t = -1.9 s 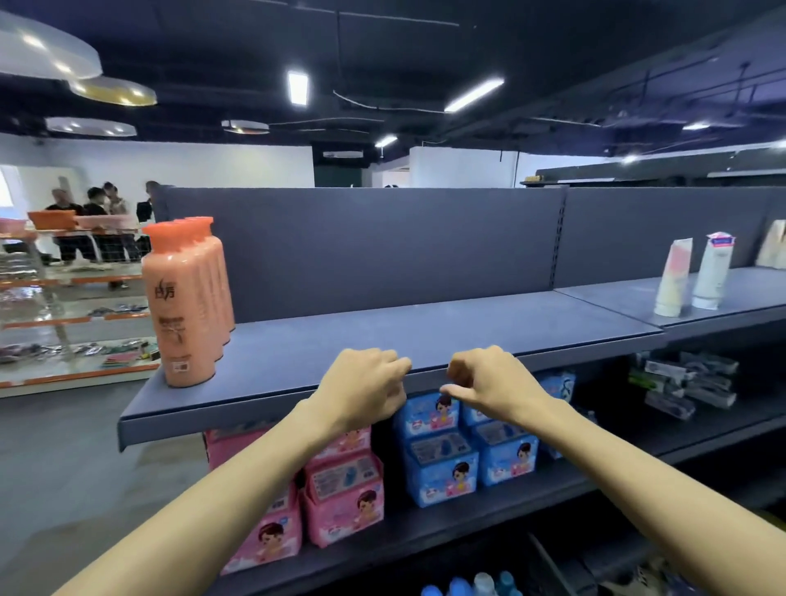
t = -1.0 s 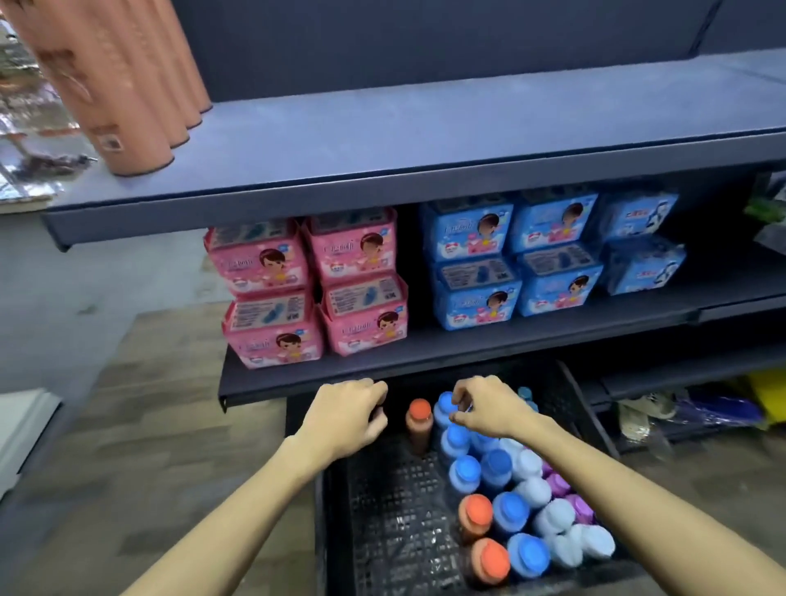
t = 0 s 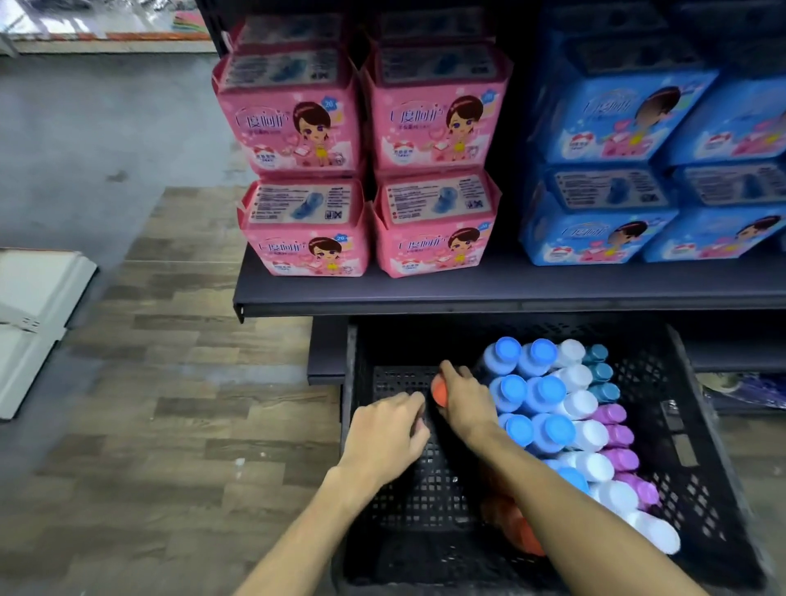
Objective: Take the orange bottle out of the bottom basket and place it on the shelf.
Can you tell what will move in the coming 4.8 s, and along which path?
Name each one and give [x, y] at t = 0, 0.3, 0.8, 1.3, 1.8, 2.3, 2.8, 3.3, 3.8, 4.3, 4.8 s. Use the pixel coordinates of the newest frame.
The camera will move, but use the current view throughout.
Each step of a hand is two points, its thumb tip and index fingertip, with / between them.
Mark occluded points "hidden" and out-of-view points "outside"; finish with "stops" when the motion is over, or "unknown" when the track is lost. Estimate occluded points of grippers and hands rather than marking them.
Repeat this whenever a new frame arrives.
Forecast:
orange bottle: [440, 391] [438, 384] [477, 373] [578, 281] hidden hidden hidden hidden hidden outside outside
left hand: [423, 419]/[417, 416] [413, 423]/[409, 420] [413, 370]/[412, 360] [414, 269]/[412, 255] unknown
right hand: [445, 403]/[443, 372] [439, 399]/[441, 373] [475, 367]/[493, 340] [561, 255]/[599, 185] unknown

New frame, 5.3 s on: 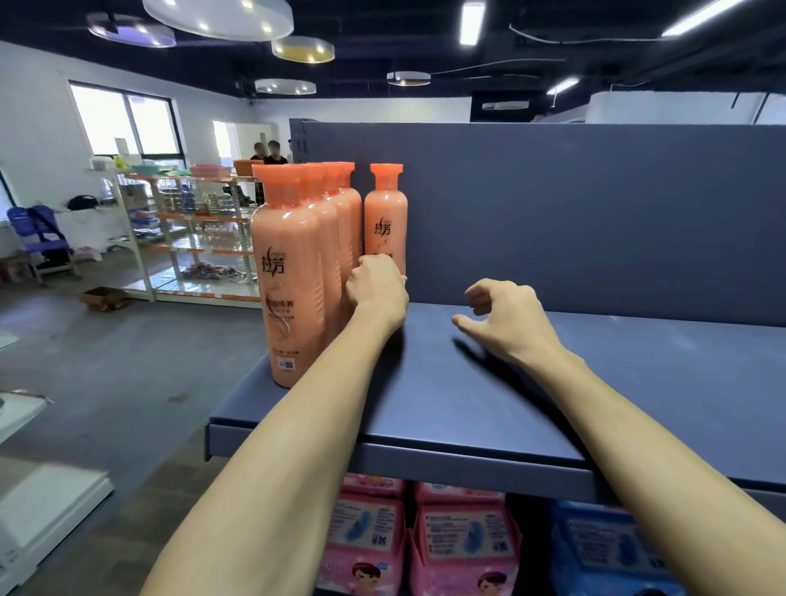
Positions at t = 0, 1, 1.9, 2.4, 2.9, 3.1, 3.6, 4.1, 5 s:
orange bottle: [386, 230] [389, 230] [382, 274] stops
left hand: [396, 277]/[375, 270] [401, 295]/[393, 284] [469, 498]/[456, 469] outside outside outside outside outside outside
right hand: [457, 318]/[468, 297] [469, 320]/[476, 302] [543, 460]/[545, 419] outside outside outside outside outside outside

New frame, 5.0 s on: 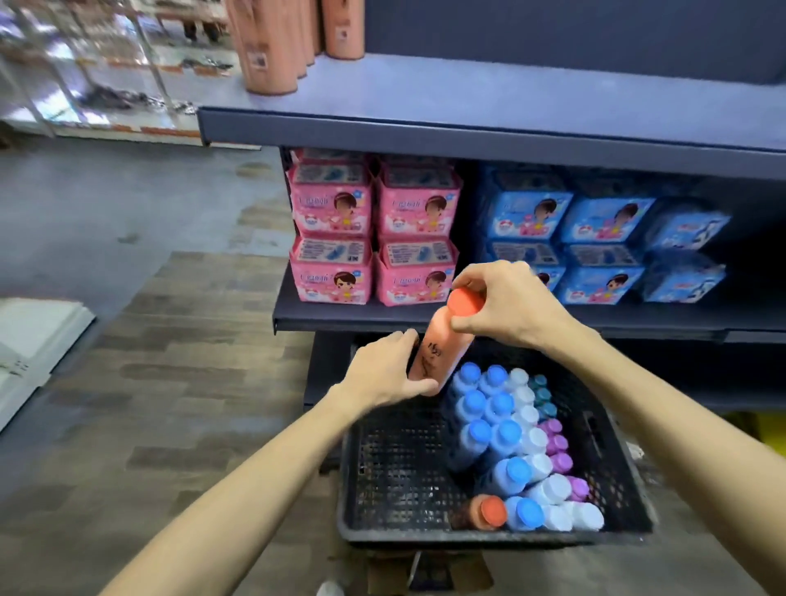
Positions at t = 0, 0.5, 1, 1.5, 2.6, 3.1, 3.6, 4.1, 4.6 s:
orange bottle: [445, 340] [442, 243] [442, 20] outside outside outside outside outside outside
left hand: [436, 382]/[409, 353] [453, 287]/[420, 261] [465, 79]/[425, 59] outside/[387, 4] [364, 4]/outside [340, 9]/outside [344, 14]/outside [340, 5]/outside [365, 33]/outside
right hand: [454, 321]/[451, 295] [449, 193]/[446, 161] outside outside [452, 47]/[451, 41] [411, 41]/[409, 34] [430, 46]/[426, 39] [427, 46]/[422, 40] [438, 45]/[430, 40]

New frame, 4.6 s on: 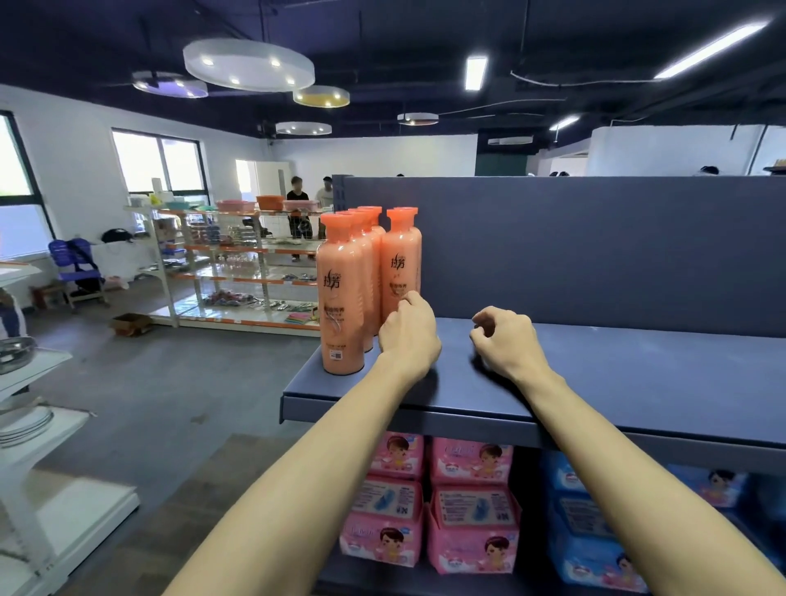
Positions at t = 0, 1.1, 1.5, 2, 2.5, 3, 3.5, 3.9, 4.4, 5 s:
orange bottle: hidden hidden outside outside outside outside outside outside outside [503, 327]
left hand: [421, 328]/[411, 305] [548, 547]/[538, 514] outside outside outside outside outside outside outside/[476, 539] [473, 378]/[438, 349]
right hand: [481, 330]/[475, 323] [575, 537]/[572, 507] outside outside outside outside outside outside [517, 488]/[533, 446] [472, 207]/[496, 207]

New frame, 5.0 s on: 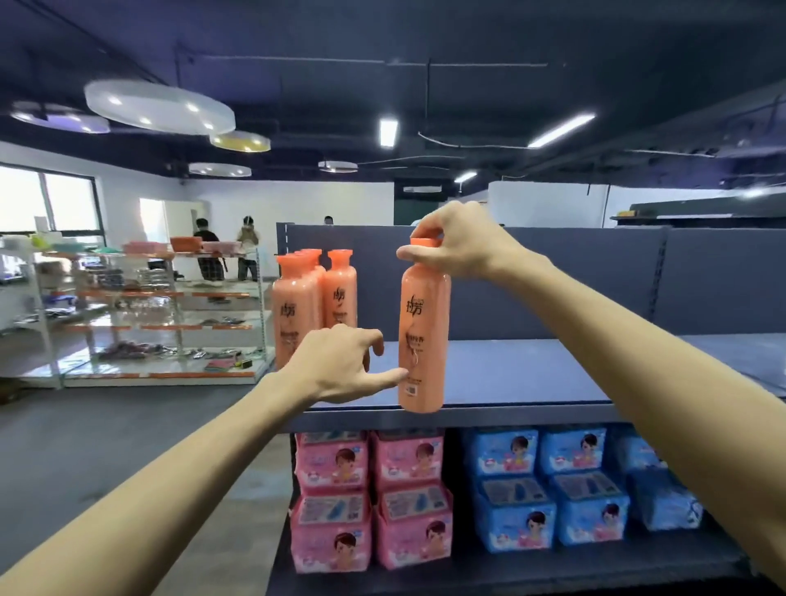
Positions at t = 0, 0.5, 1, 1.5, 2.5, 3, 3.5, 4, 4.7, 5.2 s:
orange bottle: [424, 327] [394, 324] [390, 329] [389, 329] [342, 300] [338, 298] [337, 301] [335, 301] [333, 324] [333, 324]
left hand: [407, 369]/[380, 354] [386, 345]/[356, 336] [394, 367]/[360, 355] [404, 355]/[372, 360] [354, 338]/[328, 332] [343, 340]/[329, 332] [342, 342]/[325, 332] [342, 340]/[330, 332] [394, 340]/[391, 337] [467, 371]/[459, 366]
right hand: [399, 251]/[414, 251] [376, 261]/[392, 266] [381, 275]/[389, 263] [402, 297]/[402, 291] [424, 351]/[427, 338] [412, 357]/[414, 343] [433, 361]/[436, 346] [440, 368]/[441, 351] [452, 357]/[453, 346] [515, 376]/[516, 364]

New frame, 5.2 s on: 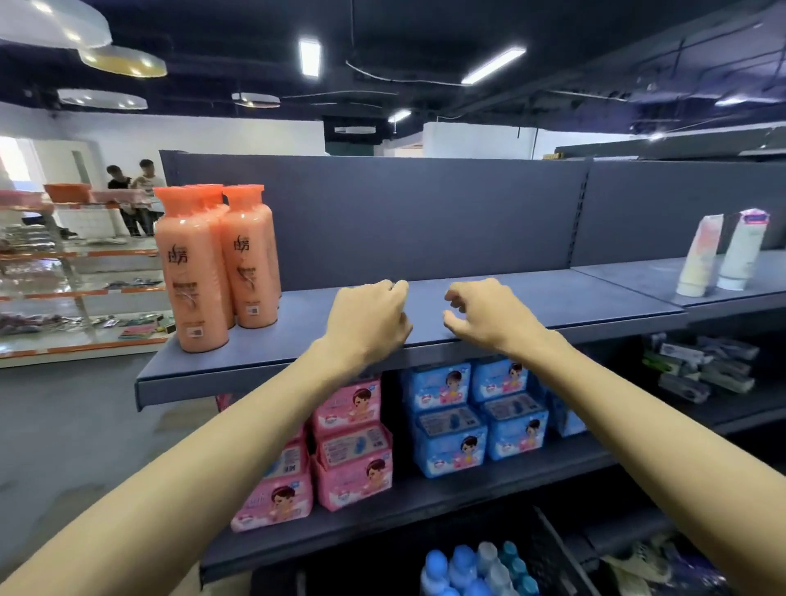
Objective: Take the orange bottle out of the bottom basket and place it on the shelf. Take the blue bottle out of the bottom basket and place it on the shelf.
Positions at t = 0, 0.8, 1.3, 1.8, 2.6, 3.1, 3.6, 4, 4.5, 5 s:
blue bottle: hidden outside outside outside [446, 589] [452, 490] [440, 411] [405, 308] [360, 269] [357, 267]
left hand: [397, 311]/[388, 306] [449, 549]/[442, 535] outside outside outside [403, 513]/[390, 498] [396, 434]/[386, 431] [354, 331]/[342, 335] [327, 289]/[312, 295] [314, 315]/[307, 317]
right hand: [447, 312]/[448, 300] [485, 530]/[487, 523] outside outside [437, 588]/[461, 568] [448, 469]/[461, 438] [433, 380]/[437, 352] [393, 269]/[404, 251] [343, 230]/[366, 222] [332, 279]/[365, 227]

